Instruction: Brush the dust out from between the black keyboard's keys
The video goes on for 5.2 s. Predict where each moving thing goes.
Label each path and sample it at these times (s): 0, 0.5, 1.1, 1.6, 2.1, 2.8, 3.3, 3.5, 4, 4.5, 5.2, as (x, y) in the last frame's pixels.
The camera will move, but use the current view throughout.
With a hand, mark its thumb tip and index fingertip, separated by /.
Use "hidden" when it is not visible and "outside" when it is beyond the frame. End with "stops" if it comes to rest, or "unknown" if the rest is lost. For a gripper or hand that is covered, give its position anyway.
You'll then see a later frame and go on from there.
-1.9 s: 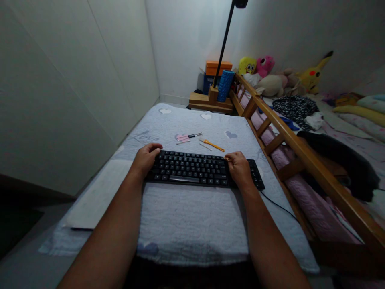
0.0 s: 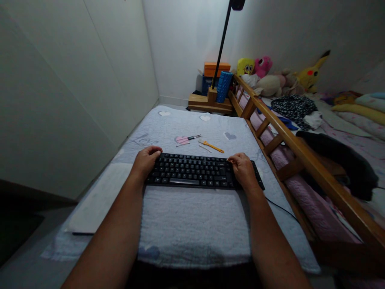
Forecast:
small orange-handled brush: (230, 161) (238, 159) (238, 161) (229, 165) (235, 163) (235, 163) (239, 164) (235, 163) (238, 165) (231, 165) (230, 167)
right hand: (233, 162)/(226, 161) (240, 162)/(233, 160) (242, 163)/(234, 162) (233, 167)/(226, 167) (237, 166)/(232, 166) (237, 166)/(231, 166) (241, 166)/(236, 167) (238, 166)/(232, 166) (240, 166)/(235, 167) (234, 167)/(227, 167) (235, 169)/(228, 169)

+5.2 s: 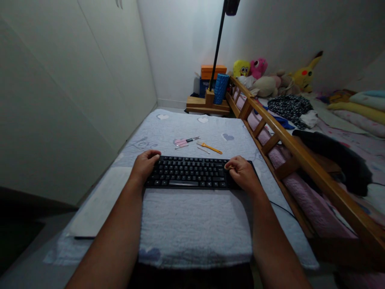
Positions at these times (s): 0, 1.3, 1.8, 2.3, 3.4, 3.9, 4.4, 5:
small orange-handled brush: (227, 168) (233, 170) (227, 171) (239, 170) (229, 170) (238, 168) (238, 170) (242, 164)
left hand: (160, 156)/(160, 155) (158, 158)/(158, 153) (157, 160)/(155, 153) (157, 165)/(153, 157) (147, 161)/(149, 158) stops
right hand: (232, 169)/(226, 169) (236, 171)/(231, 172) (230, 172)/(225, 172) (241, 172)/(236, 171) (233, 173)/(227, 172) (241, 171)/(236, 171) (240, 172)/(236, 172) (245, 164)/(241, 165)

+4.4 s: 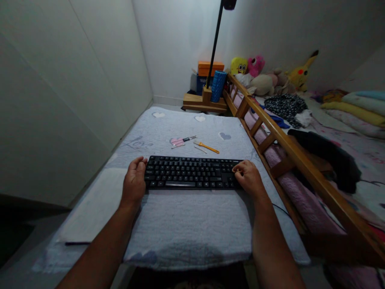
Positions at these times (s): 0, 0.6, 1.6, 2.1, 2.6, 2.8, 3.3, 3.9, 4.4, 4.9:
small orange-handled brush: (235, 170) (239, 164) (238, 166) (239, 166) (240, 174) (240, 175) (244, 185) (242, 165) (247, 180) (247, 169)
left hand: (143, 161)/(144, 158) (141, 160)/(144, 157) (143, 160)/(145, 157) (154, 161)/(150, 158) (156, 157)/(150, 151) (154, 157)/(149, 153) stops
right hand: (237, 172)/(233, 172) (242, 164)/(238, 165) (241, 168)/(235, 167) (242, 169)/(236, 168) (243, 175)/(237, 175) (244, 177)/(238, 177) (246, 186)/(241, 187) (244, 166)/(239, 166) (250, 182)/(244, 180) (248, 170)/(244, 170)

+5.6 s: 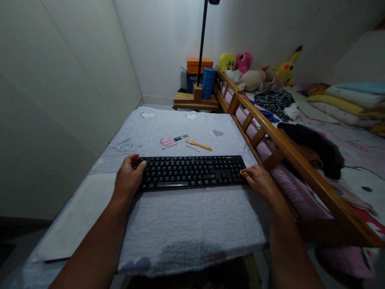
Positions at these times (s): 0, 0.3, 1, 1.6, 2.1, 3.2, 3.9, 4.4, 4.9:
small orange-handled brush: (243, 173) (246, 176) (247, 169) (247, 169) (250, 176) (247, 170) (243, 162) (250, 178) (247, 176)
right hand: (245, 174)/(239, 173) (245, 174)/(242, 176) (248, 168)/(243, 169) (248, 170)/(244, 170) (252, 178)/(247, 177) (248, 170)/(243, 170) (245, 163)/(240, 162) (253, 180)/(247, 180) (249, 178)/(243, 178)

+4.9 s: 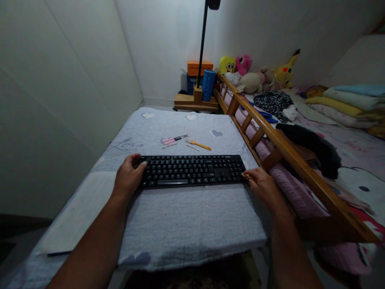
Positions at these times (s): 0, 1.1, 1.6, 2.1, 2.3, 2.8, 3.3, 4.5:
small orange-handled brush: (245, 174) (239, 164) (240, 160) (243, 171) (244, 176) (239, 162) (242, 169) (241, 158)
right hand: (247, 176)/(242, 176) (240, 164)/(236, 165) (241, 161)/(237, 162) (245, 171)/(240, 172) (244, 174)/(242, 177) (240, 161)/(235, 162) (243, 169)/(239, 171) (242, 159)/(238, 160)

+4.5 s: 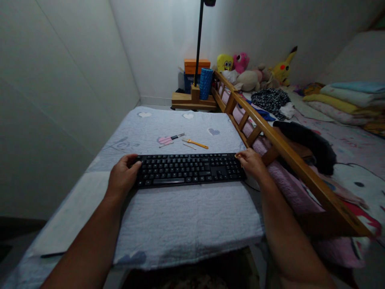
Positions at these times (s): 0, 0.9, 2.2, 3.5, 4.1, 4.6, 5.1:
small orange-handled brush: (238, 157) (246, 175) hidden (234, 168) (231, 158) (237, 173) (231, 159)
left hand: (142, 162)/(139, 157) (142, 162)/(139, 157) (137, 161)/(134, 155) stops
right hand: (239, 157)/(235, 158) (247, 174)/(243, 176) unknown

